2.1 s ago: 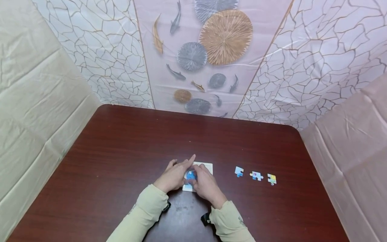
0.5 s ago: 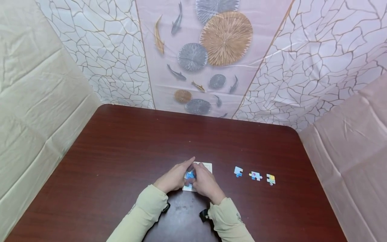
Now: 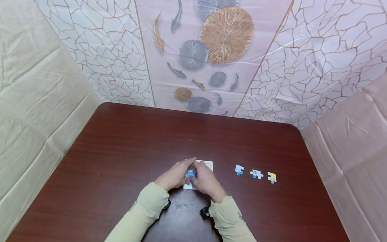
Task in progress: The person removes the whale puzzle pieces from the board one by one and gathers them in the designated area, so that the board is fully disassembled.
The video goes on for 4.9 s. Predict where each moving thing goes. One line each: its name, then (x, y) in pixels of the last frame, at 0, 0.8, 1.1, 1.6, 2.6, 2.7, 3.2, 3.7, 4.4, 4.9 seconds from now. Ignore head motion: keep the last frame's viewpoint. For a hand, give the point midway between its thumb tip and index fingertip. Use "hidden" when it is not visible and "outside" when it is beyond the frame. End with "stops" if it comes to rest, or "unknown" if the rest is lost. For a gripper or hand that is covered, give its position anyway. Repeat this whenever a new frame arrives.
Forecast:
blue and white edge puzzle piece: (191, 173) (192, 173) (193, 173) (196, 171) (237, 182) stops
right hand: (194, 173) (196, 172) (196, 173) (202, 171) (244, 180) stops

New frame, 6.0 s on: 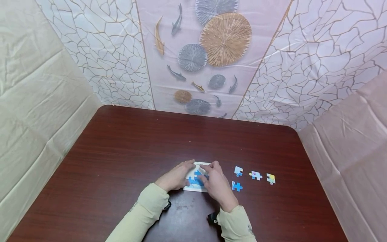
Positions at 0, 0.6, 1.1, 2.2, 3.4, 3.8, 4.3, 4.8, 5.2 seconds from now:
blue center puzzle piece: (198, 175) (198, 175) (198, 175) (198, 175) (199, 174) (200, 175) (197, 176) (210, 171) (238, 176)
right hand: (203, 170) (201, 172) (201, 174) (202, 174) (202, 174) (202, 172) (201, 172) (216, 167) (243, 171)

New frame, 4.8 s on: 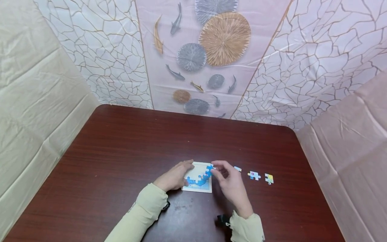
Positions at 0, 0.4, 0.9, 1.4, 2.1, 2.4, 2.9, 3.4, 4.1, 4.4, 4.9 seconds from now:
blue center puzzle piece: (209, 171) (237, 176) (251, 189) (250, 189) stops
right hand: (215, 167) (242, 171) (256, 183) (254, 187) (253, 188) (252, 188) (252, 188) (250, 182) (210, 168) (206, 169) (205, 174)

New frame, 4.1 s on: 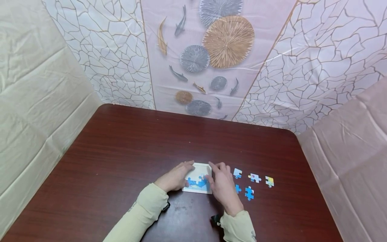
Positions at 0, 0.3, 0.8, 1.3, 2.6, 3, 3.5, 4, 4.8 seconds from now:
right hand: (211, 169) (207, 170) (205, 175) (206, 177) (206, 179) (206, 181) (206, 181) (207, 178) (208, 177)

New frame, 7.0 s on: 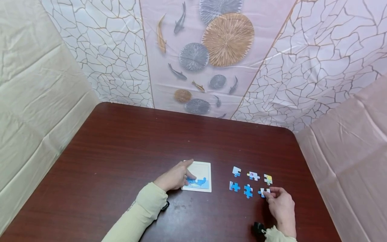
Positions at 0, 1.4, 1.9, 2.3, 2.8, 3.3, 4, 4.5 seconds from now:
left hand: (194, 180) (195, 180) (195, 180) (195, 178) (193, 173) stops
right hand: (271, 191) (270, 192) (254, 175) (213, 172) (191, 182) (183, 182) (185, 182) (186, 182)

